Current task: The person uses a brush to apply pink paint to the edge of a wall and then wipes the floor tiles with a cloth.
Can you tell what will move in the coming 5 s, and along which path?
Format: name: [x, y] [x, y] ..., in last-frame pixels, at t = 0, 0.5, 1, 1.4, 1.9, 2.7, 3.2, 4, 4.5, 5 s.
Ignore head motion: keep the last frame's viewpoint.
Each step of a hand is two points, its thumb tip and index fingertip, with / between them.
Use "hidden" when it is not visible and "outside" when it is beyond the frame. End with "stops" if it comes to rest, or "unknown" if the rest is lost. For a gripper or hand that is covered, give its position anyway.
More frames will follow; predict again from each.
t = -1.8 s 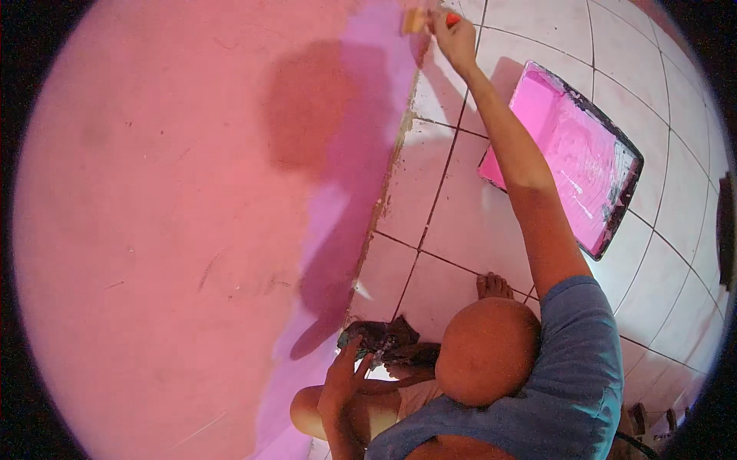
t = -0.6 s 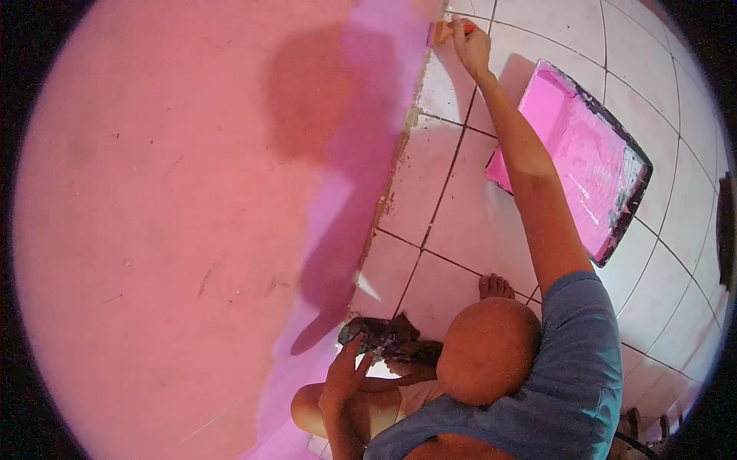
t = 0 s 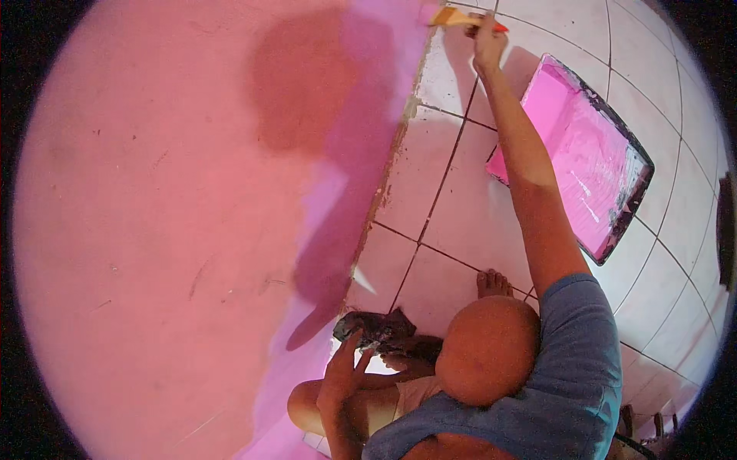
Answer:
paintbrush with orange-tipped wooden handle: [454, 17] [460, 21] [467, 3] [454, 16] [527, 6] [586, 121] [541, 129] [531, 208] [546, 209] [564, 152]
left hand: [371, 352]/[358, 332] [371, 352]/[358, 331] [369, 350]/[358, 330] [373, 346]/[362, 324] [353, 355]/[344, 339] [305, 407]/[307, 396] [338, 379]/[348, 378] [280, 257]/[286, 259] [269, 202]/[272, 203] [253, 220]/[256, 219]
right hand: [485, 13]/[469, 15] [481, 14]/[468, 19] outside [468, 5]/[465, 10] [570, 22]/[543, 13] [581, 125]/[581, 114] [540, 119]/[533, 117] [532, 212]/[529, 202] [551, 208]/[554, 195] [581, 137]/[584, 142]

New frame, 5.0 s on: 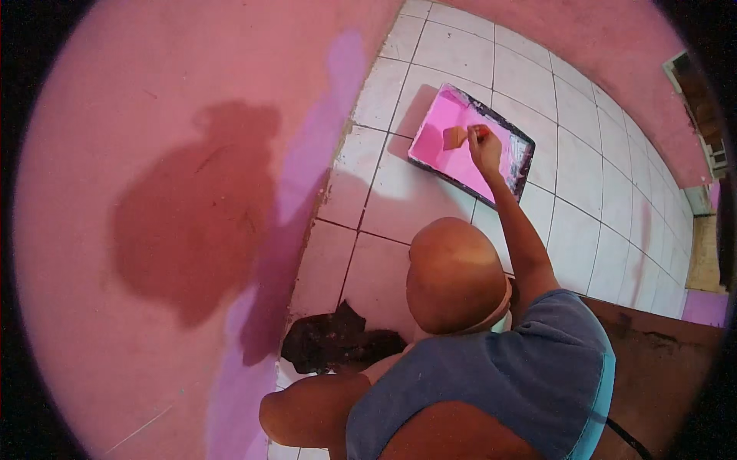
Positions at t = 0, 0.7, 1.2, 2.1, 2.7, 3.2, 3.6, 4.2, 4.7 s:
paintbrush with orange-tipped wooden handle: [461, 136] [510, 187] [510, 187] [542, 198] stops
dark paint-stained cloth: [336, 343] [336, 343] [336, 343] [336, 343] [336, 343] [312, 339] [335, 277] [351, 255] [352, 213]
left hand: [210, 212]/[209, 217] [212, 289]/[209, 290] [212, 304]/[207, 303] [236, 401]/[228, 394] [234, 401]/[245, 397] [242, 437]/[253, 441] [240, 430]/[250, 433] [244, 414]/[250, 419] [251, 409]/[256, 413]
right hand: [471, 127]/[475, 133] [529, 189]/[521, 189] [530, 194]/[522, 193] [550, 208]/[548, 208] [484, 219]/[486, 202] [324, 365]/[307, 362] [330, 271]/[313, 268] [353, 277]/[338, 275] [354, 223]/[340, 219]

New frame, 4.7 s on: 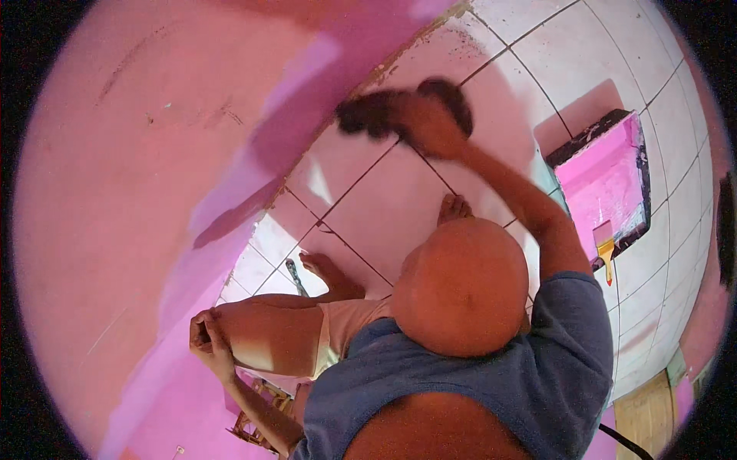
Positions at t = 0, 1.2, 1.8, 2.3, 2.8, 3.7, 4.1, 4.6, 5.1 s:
dark paint-stained cloth: [412, 110] [548, 7] [427, 55] [566, 4] [405, 105] [515, 29] [515, 29] [505, 36] [390, 124]
left hand: [208, 316]/[213, 315] [231, 362]/[216, 337] [261, 283]/[253, 257] [242, 282]/[235, 263] [255, 289]/[242, 261] [280, 249]/[272, 226] [258, 231]/[252, 225] [234, 252]/[228, 248] [226, 266]/[222, 265]
right hand: [408, 127]/[394, 113] outside [438, 52]/[431, 42] outside [424, 112]/[421, 103] [524, 158]/[527, 154] [531, 110]/[545, 99] [452, 43]/[451, 26] [373, 144]/[363, 137]

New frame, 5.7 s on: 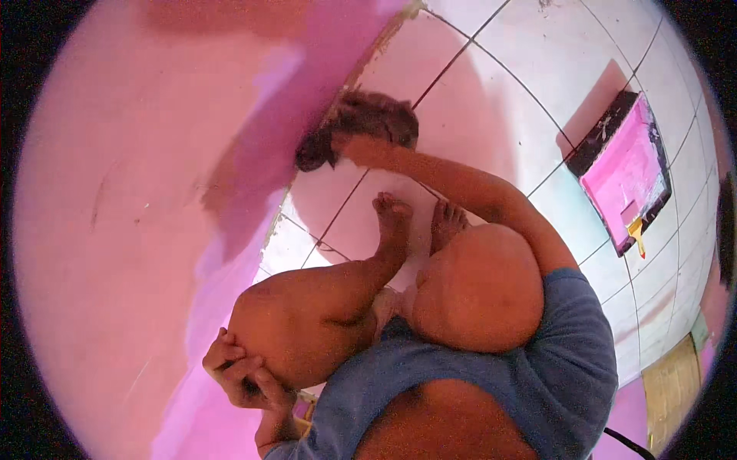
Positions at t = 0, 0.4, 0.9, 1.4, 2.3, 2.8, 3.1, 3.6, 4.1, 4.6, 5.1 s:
dark paint-stained cloth: [363, 127] [458, 26] [378, 166] [394, 130] [401, 156] [506, 26] [486, 176] [515, 6] [487, 35] [514, 24] [514, 24]
black tray of pink paint: [623, 172] [623, 172] [623, 172] [623, 172] [623, 172] [623, 172] [623, 172] [623, 172] [623, 172] [623, 171] [628, 200]
left hand: [260, 363]/[257, 357] [251, 374]/[252, 368] [257, 377]/[257, 369] [256, 379]/[255, 370] [254, 376]/[251, 365] [252, 354]/[251, 351] [250, 323]/[249, 324] [270, 246]/[266, 240] [321, 108]/[323, 102] [329, 82]/[330, 77] [412, 80]/[414, 65]
right hand: [339, 134]/[346, 125] [418, 17]/[418, 3] [366, 181]/[363, 174] [377, 169]/[363, 159] [397, 150]/[393, 139] [491, 49]/[483, 31] [462, 181]/[469, 182] [485, 20]/[482, 4] [471, 53]/[467, 32] [567, 137]/[572, 138] [598, 142]/[604, 137]

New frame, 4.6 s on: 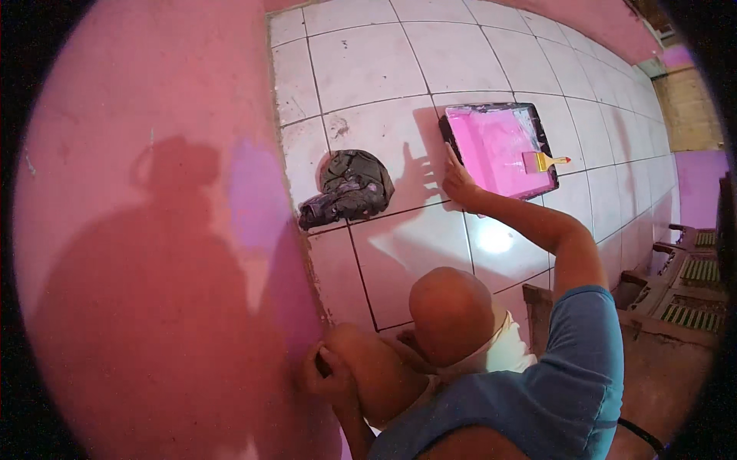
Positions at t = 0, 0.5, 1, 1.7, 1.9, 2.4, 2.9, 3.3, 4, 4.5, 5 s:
dark paint-stained cloth: [350, 189] [350, 189] [351, 186] [335, 196] [329, 157] [343, 160] [345, 159] [345, 159] [340, 169] stops
black tray of pink paint: [500, 151] [526, 142] [514, 135] stops
left hand: [323, 348]/[320, 344] [354, 310]/[347, 303] [369, 312]/[365, 305] [392, 318]/[383, 308] [402, 327]/[393, 316] [408, 309]/[399, 303] [413, 308]/[402, 304] [415, 310]/[402, 305] [416, 315]/[405, 311] stops
right hand: [451, 191]/[454, 185] [470, 151]/[469, 142] [356, 236]/[334, 237] [330, 243]/[317, 245] [305, 195]/[296, 194] [321, 226]/[299, 232] [319, 223]/[297, 233] [325, 227]/[306, 231] [315, 234]/[298, 236] [320, 235]/[308, 233] [324, 238]/[314, 242]

